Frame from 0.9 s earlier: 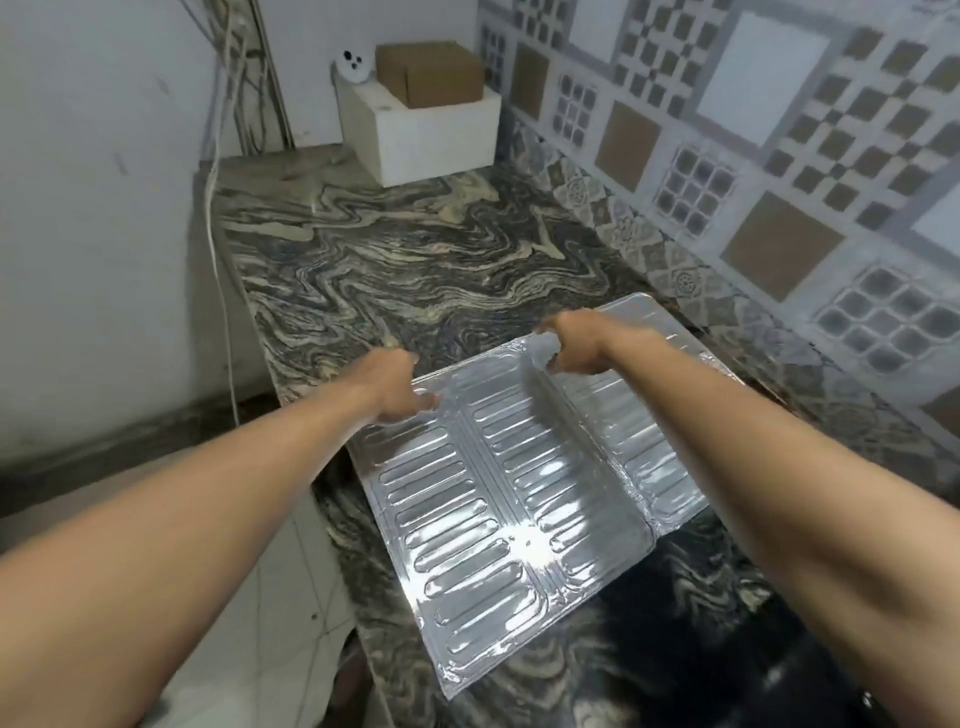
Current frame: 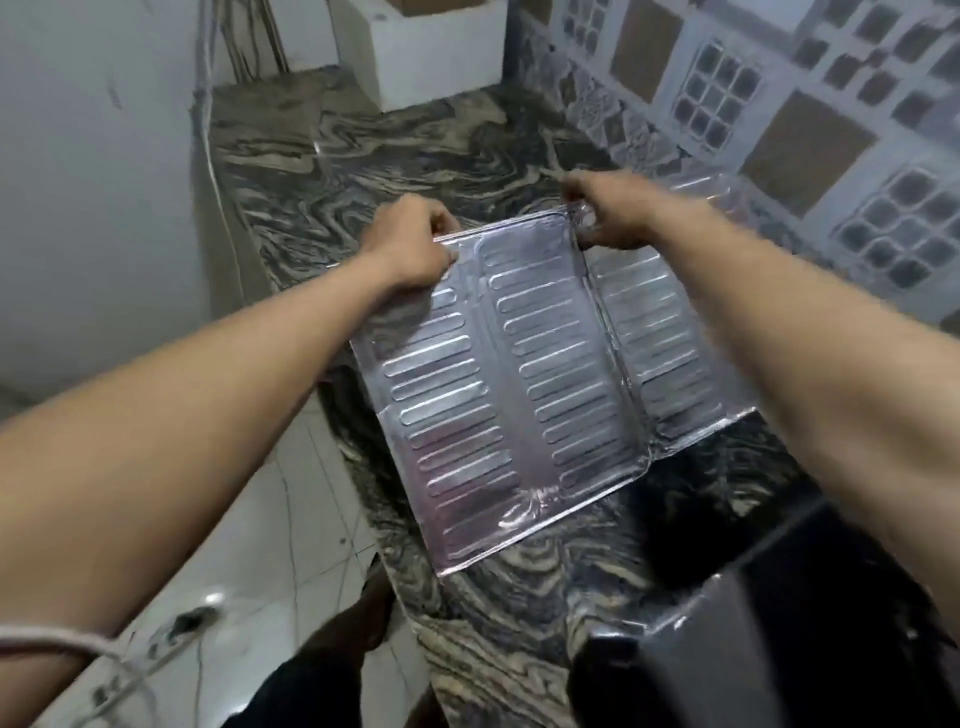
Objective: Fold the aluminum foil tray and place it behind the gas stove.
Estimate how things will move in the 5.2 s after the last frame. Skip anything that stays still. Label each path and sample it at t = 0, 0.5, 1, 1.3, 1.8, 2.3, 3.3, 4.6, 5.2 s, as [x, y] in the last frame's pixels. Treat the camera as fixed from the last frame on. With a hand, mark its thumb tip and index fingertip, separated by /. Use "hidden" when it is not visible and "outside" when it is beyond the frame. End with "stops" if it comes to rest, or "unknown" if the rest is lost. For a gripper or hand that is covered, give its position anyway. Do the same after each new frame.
folding aluminum foil splatter guard: [555, 360] [651, 300] [737, 263] [750, 245] [747, 247] [751, 245] [947, 231] outside outside
left hand: [456, 253]/[457, 235] [526, 103]/[533, 96] [634, 46]/[646, 32] [665, 41]/[649, 14] [756, 53]/[577, 50] [805, 66]/[601, 19] [755, 114]/[801, 36] outside outside
right hand: [579, 243]/[570, 202] [725, 147]/[727, 134] [909, 170]/[812, 110] [906, 146]/[824, 90] [893, 135]/[821, 91] [899, 136]/[824, 72] outside outside outside

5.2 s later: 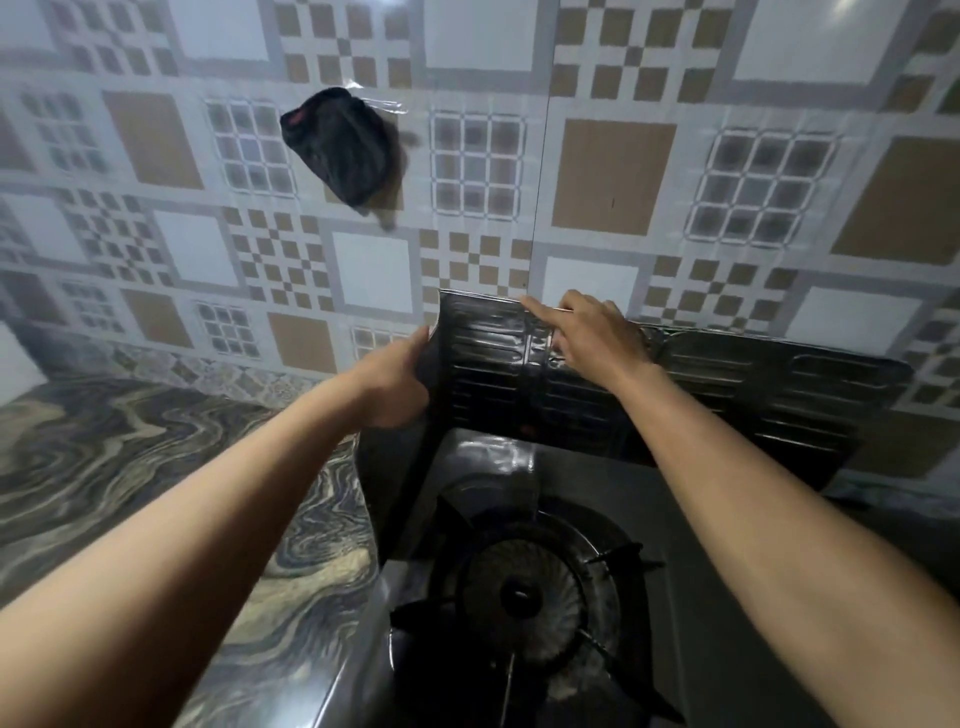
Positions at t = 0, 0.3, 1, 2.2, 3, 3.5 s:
left hand: [405, 399]/[430, 338] [409, 407]/[414, 330] [384, 413]/[387, 330] [433, 342]/[449, 294] [444, 348]/[431, 272] [556, 394]/[582, 323]
right hand: [567, 332]/[525, 289] [578, 347]/[546, 303] [440, 367]/[412, 301] [499, 356]/[487, 305] [546, 353]/[520, 321] [621, 363]/[593, 330]

